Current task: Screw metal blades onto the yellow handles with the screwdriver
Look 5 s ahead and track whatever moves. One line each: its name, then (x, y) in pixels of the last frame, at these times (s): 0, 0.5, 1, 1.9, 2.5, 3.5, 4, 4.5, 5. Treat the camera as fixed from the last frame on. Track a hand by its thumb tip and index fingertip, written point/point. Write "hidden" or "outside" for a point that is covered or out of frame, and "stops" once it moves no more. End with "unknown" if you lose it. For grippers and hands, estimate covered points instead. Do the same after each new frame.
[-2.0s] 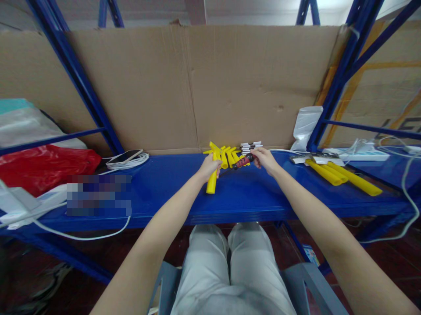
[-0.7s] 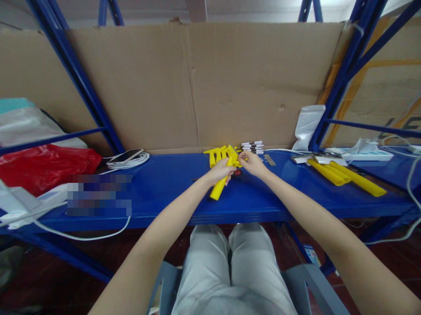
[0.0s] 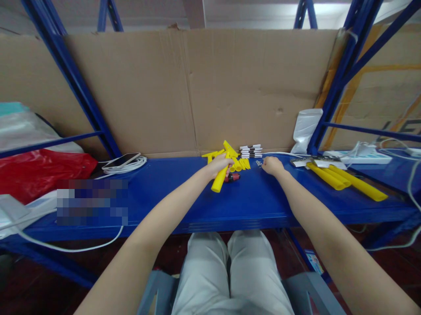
yellow T-shaped scraper handle: (222, 171) (254, 167) (236, 165) (211, 175) (211, 175) (214, 178) stops
red and black screwdriver: (228, 178) (228, 178) (228, 178) (228, 178) (227, 174) (248, 151) stops
left hand: (234, 164)/(233, 160) (265, 161)/(265, 159) (245, 158)/(246, 154) (216, 165)/(209, 155) (217, 165)/(211, 155) (221, 166)/(216, 156) (226, 168)/(219, 157) stops
right hand: (264, 164)/(263, 165) (270, 159)/(268, 158) (266, 166)/(259, 164) (248, 163)/(247, 166) (237, 170)/(238, 171) (268, 136)/(267, 148) stops

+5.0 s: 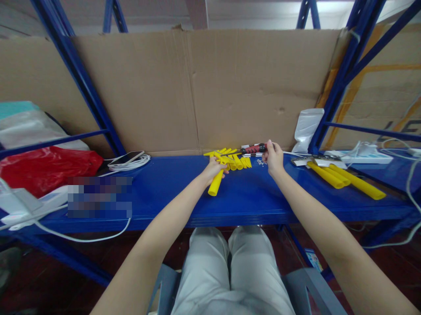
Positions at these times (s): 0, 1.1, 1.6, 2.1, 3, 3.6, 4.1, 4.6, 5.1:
right hand: (269, 137)/(266, 145) (265, 141)/(265, 146) (263, 141)/(263, 147) (262, 143)/(260, 146) (260, 145)/(258, 142) (266, 141)/(264, 142) (265, 142)/(263, 142) stops

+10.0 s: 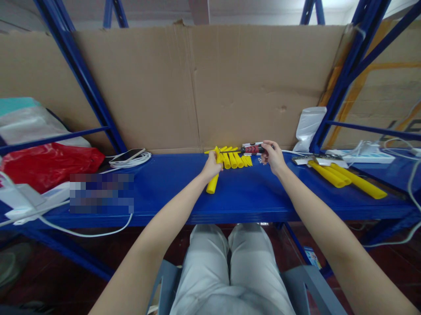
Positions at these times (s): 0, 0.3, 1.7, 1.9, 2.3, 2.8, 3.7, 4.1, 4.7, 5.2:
red and black screwdriver: (249, 150) (249, 150) (249, 150) (249, 150) (249, 150) (250, 150) (249, 149) (249, 150) (252, 147) (236, 166)
right hand: (260, 141)/(264, 143) (262, 139)/(264, 146) (260, 140)/(263, 147) (262, 138)/(264, 148) (261, 139)/(263, 147) (262, 138)/(264, 148) (264, 138)/(265, 145) (262, 139)/(263, 146) (269, 137)/(271, 143) (243, 157)/(248, 159)

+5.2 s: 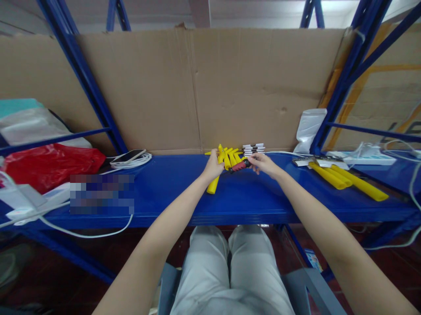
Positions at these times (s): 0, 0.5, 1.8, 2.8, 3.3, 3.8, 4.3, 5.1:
yellow T-shaped scraper handle: (216, 174) (221, 175) (221, 176) (230, 171) (263, 164) (245, 160) (223, 160) (221, 171)
red and black screwdriver: (237, 167) (229, 175) stops
left hand: (223, 164)/(222, 152) (230, 166)/(233, 154) (231, 168)/(235, 154) (241, 161)/(243, 148) (269, 157)/(274, 153) (255, 150)/(253, 144) (226, 159)/(238, 151) (228, 170)/(244, 166)
right hand: (244, 158)/(248, 160) (235, 165)/(238, 164) (248, 157)/(250, 158) (274, 152)/(271, 153) (275, 156)/(273, 155) (271, 160)/(264, 160) (268, 164)/(260, 164) (248, 160)/(248, 167)

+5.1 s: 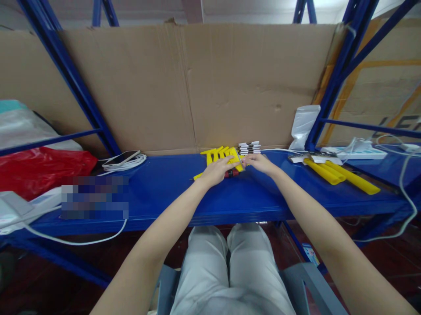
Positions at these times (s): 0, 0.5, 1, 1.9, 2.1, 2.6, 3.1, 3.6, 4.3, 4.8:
thin metal blade: (239, 157) (240, 157) (267, 158) (266, 159) (266, 159) (267, 160) (267, 160) (267, 160) (267, 160) hidden
small yellow clamp plate: (237, 162) (235, 161) (234, 160) (235, 160) (236, 161) (237, 162) (239, 153) (241, 169) (244, 168) (249, 162)
right hand: (244, 159)/(244, 166) (245, 160)/(246, 162) (269, 158)/(271, 159) (266, 159)/(273, 160) (265, 156)/(273, 155) (240, 160)/(229, 151) (242, 157)/(238, 158) (240, 163)/(238, 165) (240, 175)/(241, 174) (251, 161)/(250, 162)

